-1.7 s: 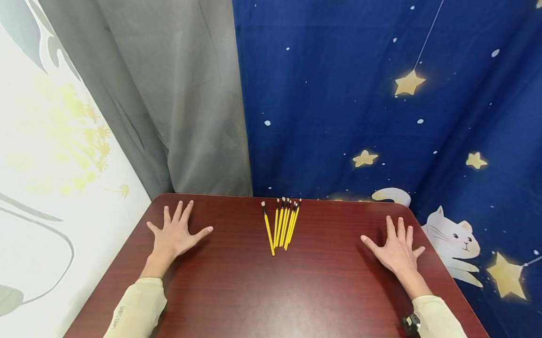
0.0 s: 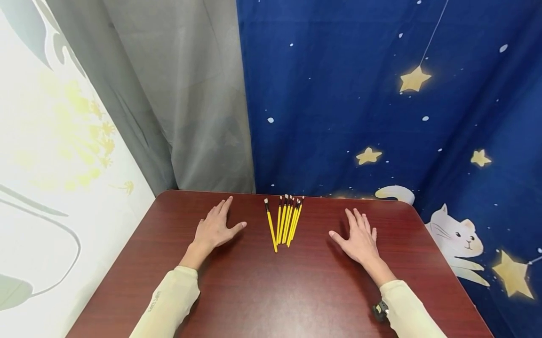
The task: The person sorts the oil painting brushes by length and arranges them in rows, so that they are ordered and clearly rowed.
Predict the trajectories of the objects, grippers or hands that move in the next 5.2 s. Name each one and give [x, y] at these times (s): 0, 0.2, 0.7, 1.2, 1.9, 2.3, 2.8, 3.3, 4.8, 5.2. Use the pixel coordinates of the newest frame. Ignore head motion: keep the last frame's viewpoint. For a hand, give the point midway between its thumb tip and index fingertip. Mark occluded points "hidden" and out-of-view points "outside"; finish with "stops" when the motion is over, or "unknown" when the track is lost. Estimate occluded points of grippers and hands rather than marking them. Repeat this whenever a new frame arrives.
long yellow brush with wide bristles: [271, 225] [271, 225] [271, 225] [271, 225] [271, 225] [272, 225] [272, 224] [271, 225] [279, 221] [288, 232]
long yellow brush: [284, 219] [284, 219] [284, 219] [284, 219] [284, 219] [283, 218] [283, 218] [283, 218] [293, 219] [295, 232]
left hand: [233, 211] [239, 210] [252, 210] [263, 219] [265, 217] [265, 218] [267, 218] [266, 217] [271, 217] [282, 227]
right hand: [335, 221] [325, 222] [305, 222] [290, 223] [279, 220] [278, 220] [279, 222] [280, 222] [288, 223] [291, 234]

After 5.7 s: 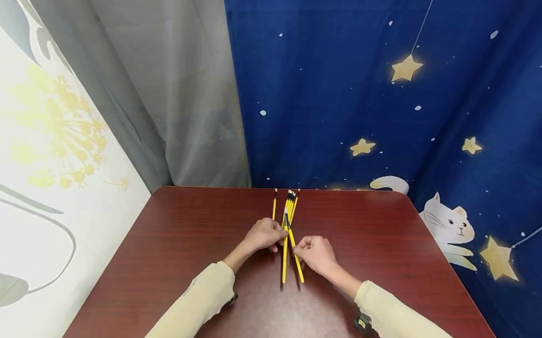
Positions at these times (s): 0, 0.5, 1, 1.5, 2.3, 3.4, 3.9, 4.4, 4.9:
long yellow brush with wide bristles: [285, 245] [281, 273] [283, 280] [287, 284] [288, 287] [283, 287] stops
long yellow brush: [293, 244] [298, 270] [297, 279] [292, 285] stops
left hand: [279, 239] [274, 265] [275, 275] [277, 278] [279, 280] [267, 241] [267, 223] [268, 213] [269, 212]
right hand: [291, 252] [298, 277] [295, 286] [291, 294] [290, 296] [301, 251] [299, 230] [287, 216] [279, 216]

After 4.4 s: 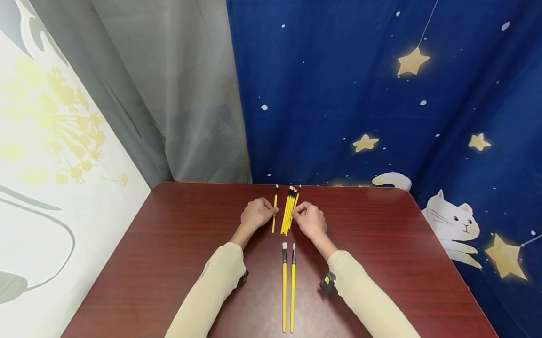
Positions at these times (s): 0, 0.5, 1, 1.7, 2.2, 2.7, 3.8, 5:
medium yellow brush: [275, 209] [275, 209] [276, 208] [276, 208] [276, 209] [268, 205] [252, 206] [253, 209]
medium yellow brush: hidden hidden [287, 208] [285, 209] [283, 209] [276, 205] [256, 207] [256, 209]
left hand: [269, 211] [270, 210] [270, 208] [269, 210] [268, 211] [261, 210] [246, 211] [244, 209]
right hand: [289, 213] [280, 214] [280, 214] [278, 214] [277, 213] [271, 211] [253, 213] [252, 214]

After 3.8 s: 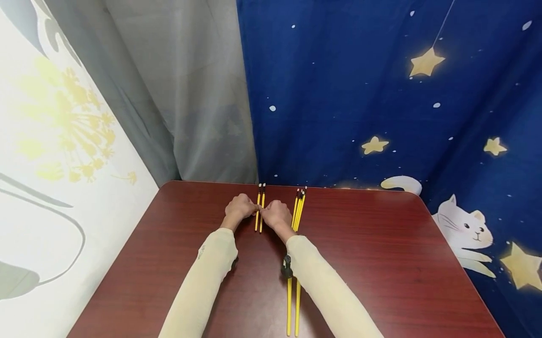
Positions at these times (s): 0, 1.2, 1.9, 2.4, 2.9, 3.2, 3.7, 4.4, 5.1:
short thin yellow brush: hidden hidden hidden hidden hidden [302, 212] [303, 212] [304, 212] [316, 208]
left hand: [252, 211] [250, 209] [271, 196] [287, 204] [288, 211] [288, 213] [287, 213] [287, 213] [296, 211]
right hand: [259, 214] [258, 214] [286, 208] [300, 212] [298, 216] [299, 217] [299, 219] [300, 221] [310, 219]

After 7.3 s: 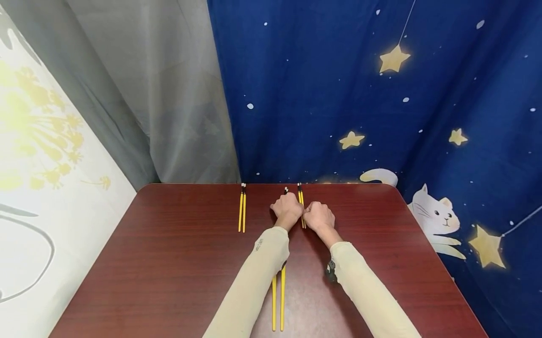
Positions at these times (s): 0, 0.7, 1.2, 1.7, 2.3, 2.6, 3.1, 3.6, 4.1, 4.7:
short thin yellow brush: hidden [281, 210] [281, 210] [281, 210] [280, 209] [281, 209] [280, 209] [284, 203] [292, 205] [295, 205]
short thin yellow brush: hidden [283, 210] [283, 210] [283, 210] [283, 212] [284, 213] [284, 212] [295, 203] [306, 202] [307, 205]
left hand: [293, 208] [271, 198] [270, 204] [273, 210] [273, 212] [273, 211] [274, 211] [279, 207] [287, 208] [288, 208]
right hand: [304, 217] [294, 208] [281, 214] [280, 216] [280, 221] [281, 222] [281, 220] [292, 212] [302, 209] [304, 212]

